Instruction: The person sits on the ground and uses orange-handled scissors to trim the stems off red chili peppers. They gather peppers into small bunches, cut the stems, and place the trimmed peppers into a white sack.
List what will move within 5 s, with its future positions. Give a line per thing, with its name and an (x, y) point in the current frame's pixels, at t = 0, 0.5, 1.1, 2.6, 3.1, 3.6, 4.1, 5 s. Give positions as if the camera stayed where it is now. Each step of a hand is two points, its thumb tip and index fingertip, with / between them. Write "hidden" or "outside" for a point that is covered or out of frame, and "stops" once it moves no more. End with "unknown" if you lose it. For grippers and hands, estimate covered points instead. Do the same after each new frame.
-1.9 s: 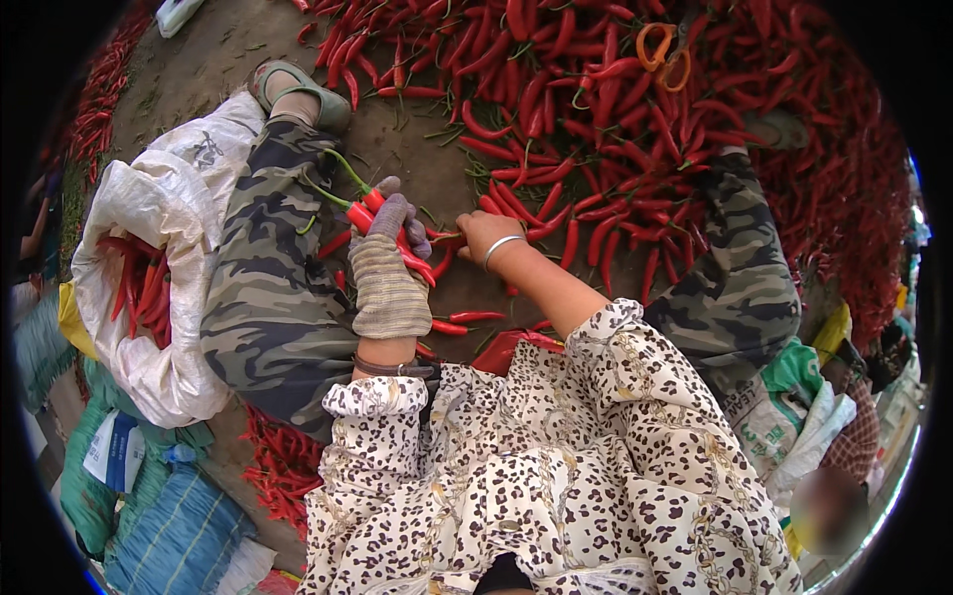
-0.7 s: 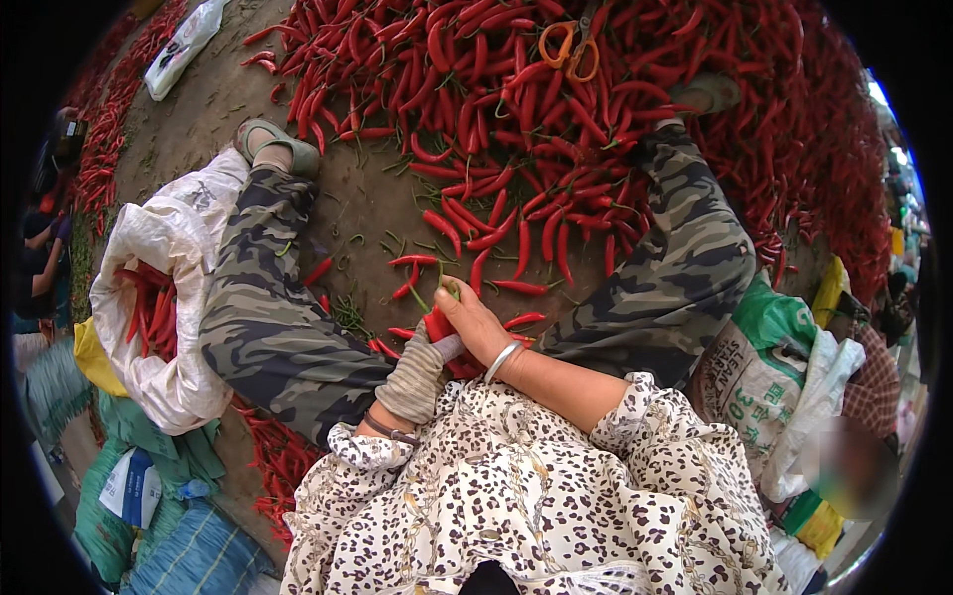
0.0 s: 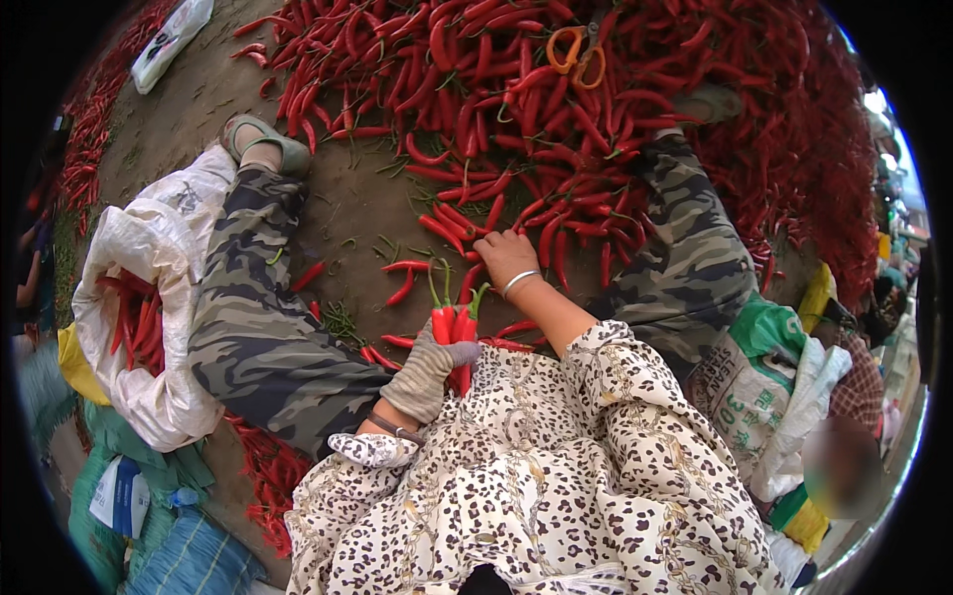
orange-handled scissors: (578, 55) (578, 55) (578, 55) (580, 37) (595, 87) (545, 346) (534, 352) (554, 337)
bunch of red chili peppers: (454, 332) (480, 342) (436, 313) (444, 304) (443, 299) (429, 309) (429, 308) (439, 316)
left hand: (479, 348)/(465, 313) (500, 364)/(492, 329) (461, 312)/(451, 308) (476, 312)/(471, 286) (464, 312)/(467, 279) (458, 323)/(448, 280) (457, 321)/(438, 278) (465, 348)/(453, 289)
right hand: (489, 256)/(482, 250) (558, 241)/(569, 245) (520, 252)/(542, 234) (541, 80)/(563, 67) (590, 104)/(595, 80) (533, 374)/(539, 329) (526, 378)/(536, 328) (551, 364)/(558, 318)

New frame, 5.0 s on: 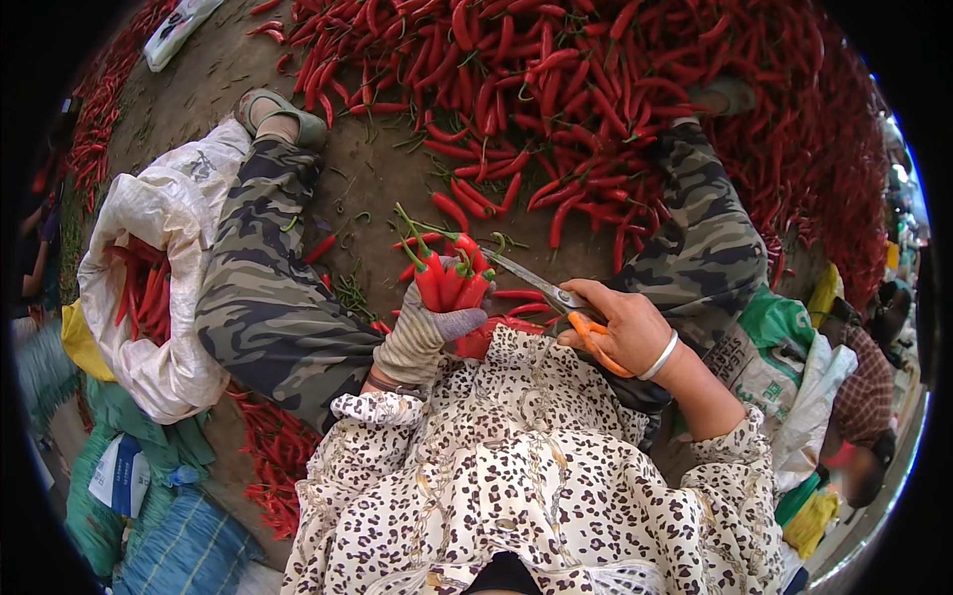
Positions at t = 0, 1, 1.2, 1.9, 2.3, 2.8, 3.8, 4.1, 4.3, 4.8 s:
orange-handled scissors: (570, 308) (579, 318) (581, 316) (580, 319) (583, 315) (574, 313) (589, 283) (590, 281) (588, 297) (563, 290)
bunch of red chili peppers: (453, 287) (460, 296) (461, 296) (468, 298) (471, 295) (473, 299) (500, 310) stops
left hand: (479, 320)/(468, 262) (479, 336)/(486, 273) (478, 337)/(486, 272) (478, 339)/(494, 280) (484, 334)/(491, 278) (494, 338)/(500, 283) (515, 352)/(516, 288) (510, 349)/(506, 293) (512, 343)/(510, 288) (521, 339)/(525, 274)
right hand: (564, 339)/(572, 293) (579, 354)/(576, 301) (579, 359)/(577, 299) (578, 360)/(571, 302) (574, 355)/(575, 302) (573, 356)/(567, 299) (595, 307)/(589, 265) (589, 315)/(589, 268) (585, 340)/(581, 276) (563, 335)/(562, 269)

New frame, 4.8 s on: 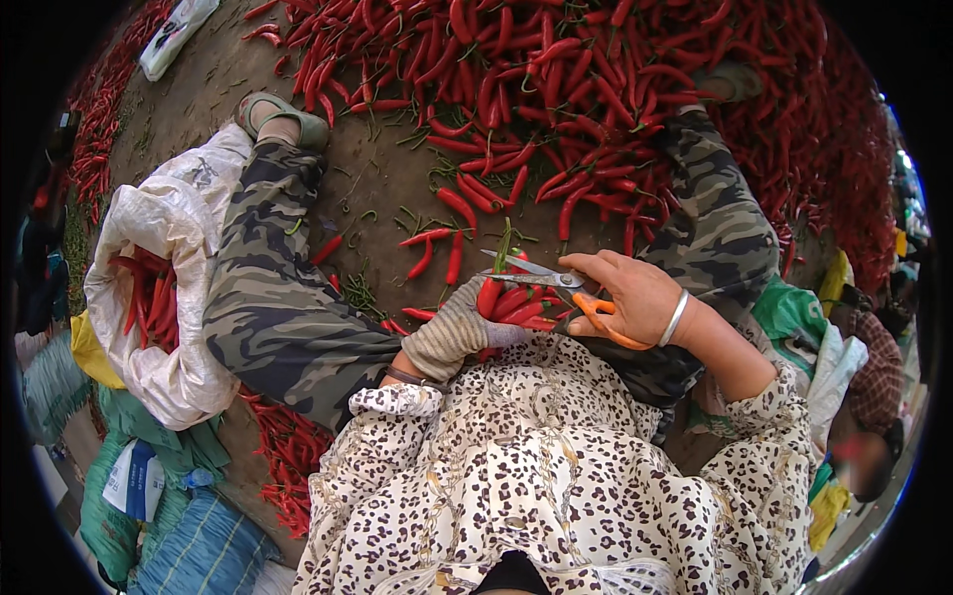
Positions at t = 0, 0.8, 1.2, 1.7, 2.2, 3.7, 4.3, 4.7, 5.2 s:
orange-handled scissors: (573, 286) (585, 220) (591, 248) (593, 247) (586, 253) (613, 22) outside stops
bunch of red chili peppers: (508, 303) (483, 287) (138, 368) (136, 299) hidden hidden hidden hidden hidden
left hand: (532, 336)/(535, 269) (500, 318)/(491, 263) (131, 376)/(124, 316) (137, 289)/(125, 289) (166, 249)/(162, 239) (510, 250)/(519, 237) (524, 276)/(526, 268) (521, 266)/(522, 258) (490, 216)/(489, 208)
right hand: (575, 331)/(572, 263) (575, 243)/(574, 233) (578, 235)/(568, 240) (578, 236)/(571, 238) (572, 250)/(568, 248) (605, 43)/(633, 17) (602, 76)/(610, 64) (590, 81)/(607, 65) (517, 209)/(528, 192)

